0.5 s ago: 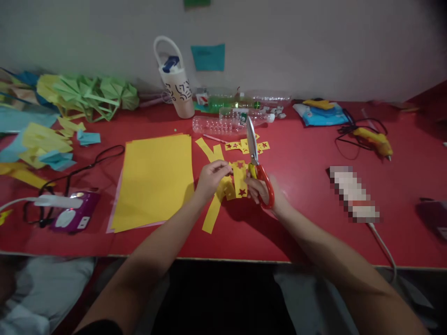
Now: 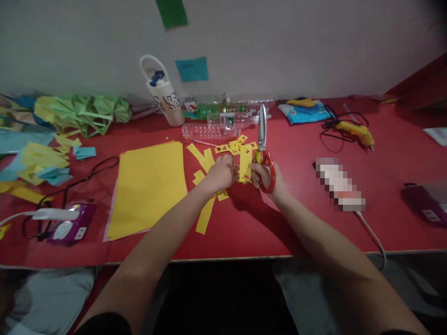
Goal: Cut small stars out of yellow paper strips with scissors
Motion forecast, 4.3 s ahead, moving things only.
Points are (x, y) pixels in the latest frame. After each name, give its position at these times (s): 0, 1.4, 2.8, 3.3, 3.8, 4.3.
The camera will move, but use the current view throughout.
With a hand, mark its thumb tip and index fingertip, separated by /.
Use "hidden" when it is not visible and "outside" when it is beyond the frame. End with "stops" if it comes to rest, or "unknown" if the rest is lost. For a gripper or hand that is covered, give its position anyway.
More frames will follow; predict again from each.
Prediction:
red-handled scissors: (263, 153) (242, 173) (233, 183) stops
yellow paper strip with star cutouts: (245, 164) (215, 168) (199, 161) stops
left hand: (236, 172)/(235, 173) (216, 165)/(210, 170) (202, 161)/(200, 165) (203, 161)/(201, 165) (203, 162)/(201, 166) (202, 161)/(198, 166)
right hand: (245, 162)/(256, 171) (228, 184)/(241, 187) (230, 197)/(240, 203) (227, 192)/(241, 202) stops

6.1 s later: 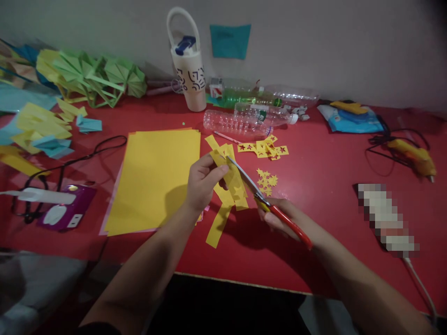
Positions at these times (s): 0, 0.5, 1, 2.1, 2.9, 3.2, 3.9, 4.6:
yellow paper strip with star cutouts: (228, 173) (225, 172) (226, 172) (233, 170) (226, 167) (223, 160) stops
left hand: (228, 166)/(230, 167) (227, 166)/(227, 167) (226, 165)/(226, 167) (235, 163)/(229, 170) (227, 160)/(220, 166) (224, 156)/(215, 160) (232, 160)/(221, 162) (231, 164)/(223, 161)
right hand: (258, 217)/(270, 222) (257, 215)/(275, 221) (255, 216)/(273, 222) (251, 208)/(258, 224) (251, 208)/(265, 221) (251, 207)/(267, 219) (253, 210)/(268, 217) (254, 213)/(270, 220)

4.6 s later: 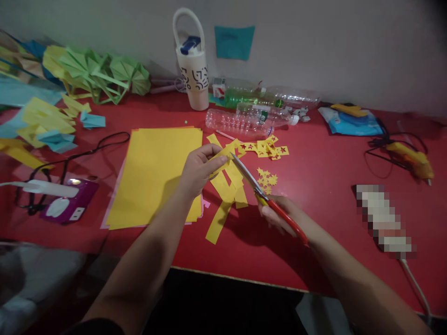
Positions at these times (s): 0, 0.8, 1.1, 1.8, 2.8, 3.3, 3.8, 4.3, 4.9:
left hand: (232, 160)/(225, 159) (232, 160)/(224, 158) (229, 160)/(221, 159) (233, 160)/(224, 161) (225, 161)/(223, 161) (225, 162)/(222, 163) (228, 163)/(222, 166) (235, 164)/(228, 169) (238, 165)/(229, 170)
right hand: (254, 210)/(269, 217) (254, 209)/(273, 216) (260, 204)/(273, 217) (260, 201)/(270, 215) (255, 208)/(271, 216) (255, 210)/(271, 217) (258, 205)/(268, 215) stops

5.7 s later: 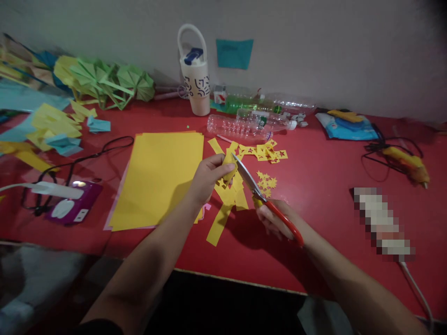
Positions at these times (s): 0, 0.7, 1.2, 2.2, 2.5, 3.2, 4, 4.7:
yellow paper strip with star cutouts: (228, 164) (222, 156) (218, 155) (218, 150) (218, 150) (220, 150) stops
left hand: (238, 167)/(229, 173) (228, 159)/(219, 158) (230, 161)/(220, 163) (228, 160)/(226, 166) (228, 163)/(228, 167) (224, 159)/(220, 171) (225, 161)/(222, 171) (223, 162)/(221, 172)

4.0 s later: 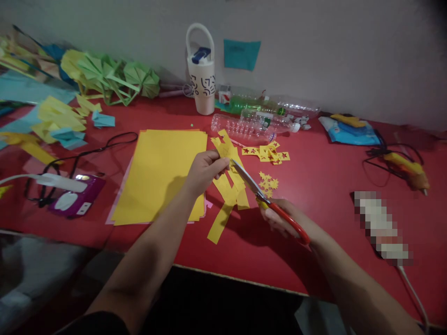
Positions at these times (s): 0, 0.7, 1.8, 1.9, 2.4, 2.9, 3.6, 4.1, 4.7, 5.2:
yellow paper strip with star cutouts: (227, 151) (227, 151) (224, 154) (224, 155) (224, 155) (224, 156) (233, 143) (241, 140) (243, 146) (245, 150)
left hand: (229, 160)/(226, 170) (227, 161)/(225, 171) (237, 162)/(234, 172) (237, 161)/(234, 174) (239, 161)/(236, 175) (237, 161)/(237, 175) (234, 158)/(232, 166) (233, 157)/(227, 163) (232, 159)/(228, 163) (234, 161)/(230, 164)
right hand: (260, 210)/(270, 219) (258, 210)/(273, 220) (261, 208)/(262, 221) (261, 208)/(263, 221) (260, 205)/(261, 219) (255, 205)/(265, 221) stops

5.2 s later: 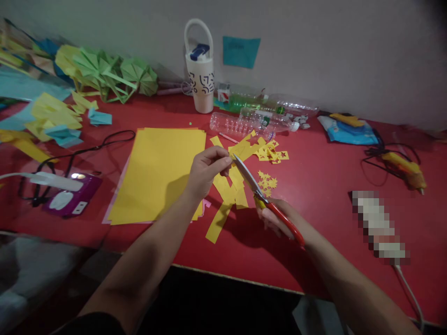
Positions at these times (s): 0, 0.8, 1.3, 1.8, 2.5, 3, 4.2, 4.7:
yellow paper strip with star cutouts: (244, 149) (243, 149) (243, 150) (242, 151) (240, 152) (233, 148) stops

